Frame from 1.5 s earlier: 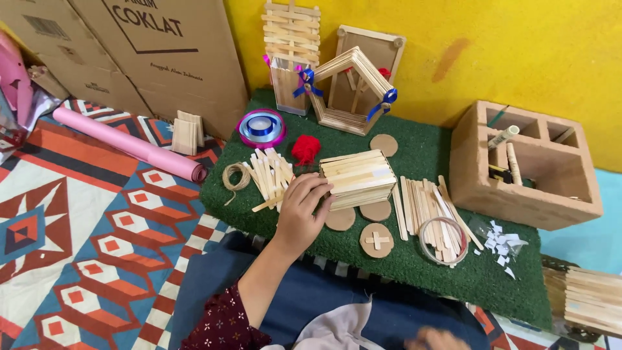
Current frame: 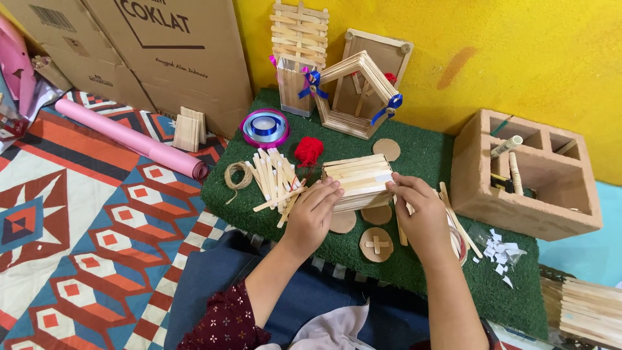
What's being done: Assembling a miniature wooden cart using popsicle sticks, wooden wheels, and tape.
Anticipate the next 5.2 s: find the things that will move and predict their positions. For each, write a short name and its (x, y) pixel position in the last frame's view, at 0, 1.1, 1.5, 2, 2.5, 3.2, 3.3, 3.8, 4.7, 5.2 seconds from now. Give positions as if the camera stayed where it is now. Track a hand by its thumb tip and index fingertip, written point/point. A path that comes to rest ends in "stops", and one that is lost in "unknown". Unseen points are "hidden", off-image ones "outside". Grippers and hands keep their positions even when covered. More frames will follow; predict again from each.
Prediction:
left hand: (339, 195)/(345, 188) (339, 195)/(344, 190) (336, 195)/(344, 190) (332, 195)/(337, 186) (337, 195)/(339, 195) (341, 194)/(344, 190) (341, 194)/(345, 190) (337, 219)/(334, 197) (250, 218)/(251, 210) (218, 208)/(215, 192)
right hand: (400, 192)/(386, 184) (389, 190)/(389, 182) (385, 189)/(389, 183) (385, 189)/(389, 185) (388, 187)/(390, 184) (387, 188)/(388, 184) (389, 191)/(387, 184) (414, 333)/(411, 326) outside unknown

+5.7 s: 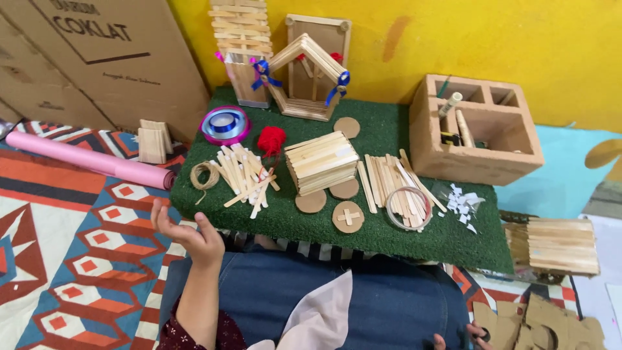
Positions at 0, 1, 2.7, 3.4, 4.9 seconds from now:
roll of white double-sided tape: (408, 208) (408, 208) (327, 254) (332, 267) (332, 282)
black-handled scissors: (461, 342) (489, 338) (389, 256) (398, 278) (348, 288)
left hand: (196, 212)/(164, 205) (255, 223)/(228, 210) (286, 249)/(301, 245) (292, 261)/(307, 266) (329, 287)/(340, 275)
right hand: (440, 335)/(480, 334) (449, 324)/(487, 325) (358, 337)/(375, 313) (359, 288)/(378, 259) (363, 299)/(353, 271)

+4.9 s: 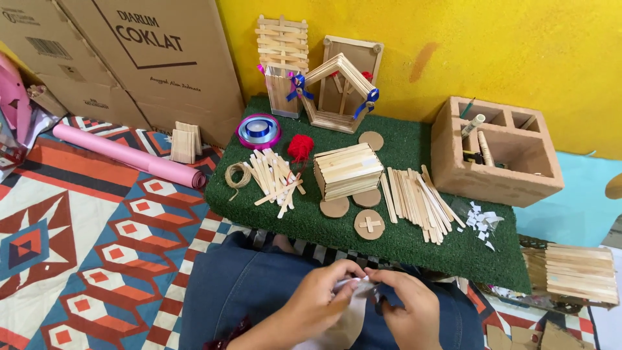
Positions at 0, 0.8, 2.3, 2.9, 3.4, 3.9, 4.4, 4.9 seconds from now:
roll of white double-sided tape: (350, 288) (358, 283) (342, 287) (342, 302) (319, 262) (321, 270) (336, 301) (320, 326)
black-handled scissors: (370, 291) (373, 301) (384, 309) (381, 318) (377, 324) (372, 331) stops
small strip of white tape: hidden hidden hidden hidden hidden hidden (352, 280) (361, 266)
left hand: (352, 288)/(363, 278) (362, 303)/(371, 287) (341, 301)/(362, 276) (336, 310)/(356, 292) (325, 268)/(331, 260) (324, 268)/(335, 264) (336, 296)/(348, 293) (312, 314)/(319, 310)
right hand: (381, 305)/(373, 277) (383, 311)/(378, 284) (378, 336)/(392, 308) (377, 338)/(392, 316) unknown

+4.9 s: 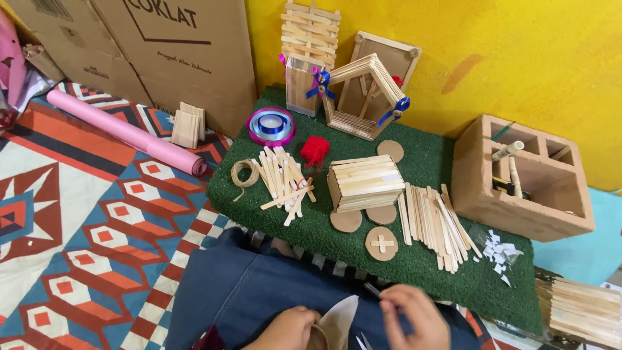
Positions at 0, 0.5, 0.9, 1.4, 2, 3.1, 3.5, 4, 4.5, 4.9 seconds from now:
popsicle stick box (cart body): (365, 183) (365, 183) (361, 186) (354, 186) (354, 190) (352, 186) (350, 185) (354, 186) (358, 191) (361, 194)
roll of white double-sided tape: (315, 336) (301, 333) (301, 333) (301, 333) (301, 333) (301, 333) (301, 333) hidden hidden hidden
small strip of white tape: (373, 290) (408, 273) (403, 271) (378, 216) (369, 201) (343, 205) (341, 206) (352, 200) stops
cardboard picture frame with red yarn flowers: (379, 78) (379, 78) (379, 78) (379, 78) (379, 78) (379, 78) (379, 78) (379, 78) (376, 77) (407, 83)
left hand: (309, 327)/(317, 322) (352, 223)/(324, 162) (349, 214)/(326, 166) (346, 219)/(327, 183) (344, 220)/(339, 200) (346, 221)/(341, 205) (344, 219)/(341, 204) (345, 220)/(339, 203) (349, 225)/(344, 205) (351, 226)/(345, 206)
right hand: (386, 309)/(383, 303) (419, 289)/(417, 280) (414, 285)/(412, 276) (389, 221)/(388, 222) (380, 196)/(381, 200) (350, 199)/(353, 202) (348, 195)/(356, 198) (372, 167)/(389, 153) (411, 73)/(415, 75) (445, 81)/(444, 83)

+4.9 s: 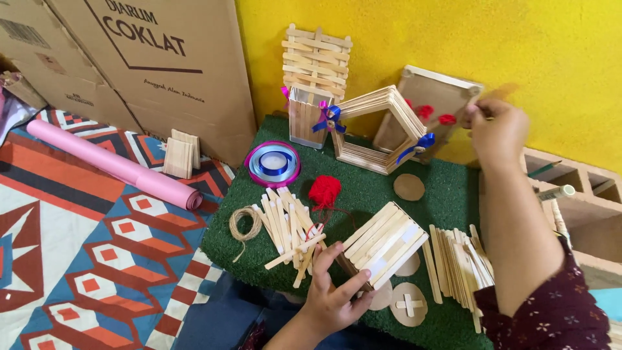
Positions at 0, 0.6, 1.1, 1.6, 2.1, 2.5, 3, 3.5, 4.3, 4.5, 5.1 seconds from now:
cardboard picture frame with red yarn flowers: (429, 112) (462, 126) (475, 124) stops
pentagon popsicle stick frame with blue bows: (378, 131) (378, 131) (378, 131) (380, 125) (387, 121) (383, 121) stops
right hand: (473, 109)/(471, 110) (513, 121)/(508, 129) (404, 136)/(416, 100) (414, 121)/(416, 106) (419, 117)/(423, 103) (414, 115)/(418, 102) (407, 116)/(409, 94) (406, 120)/(410, 91) (543, 104)/(555, 94) (521, 129)/(525, 117) (518, 125)/(517, 122)

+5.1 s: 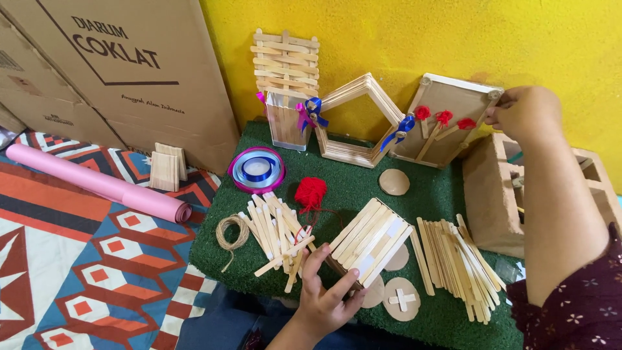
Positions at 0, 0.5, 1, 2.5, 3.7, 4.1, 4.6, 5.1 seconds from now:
right hand: (493, 115)/(493, 112) (515, 115)/(514, 110) (387, 310)/(383, 272) (382, 307)/(371, 274) (407, 266)/(400, 231) (406, 265)/(398, 232) (403, 283)/(401, 239) (377, 313)/(366, 275)

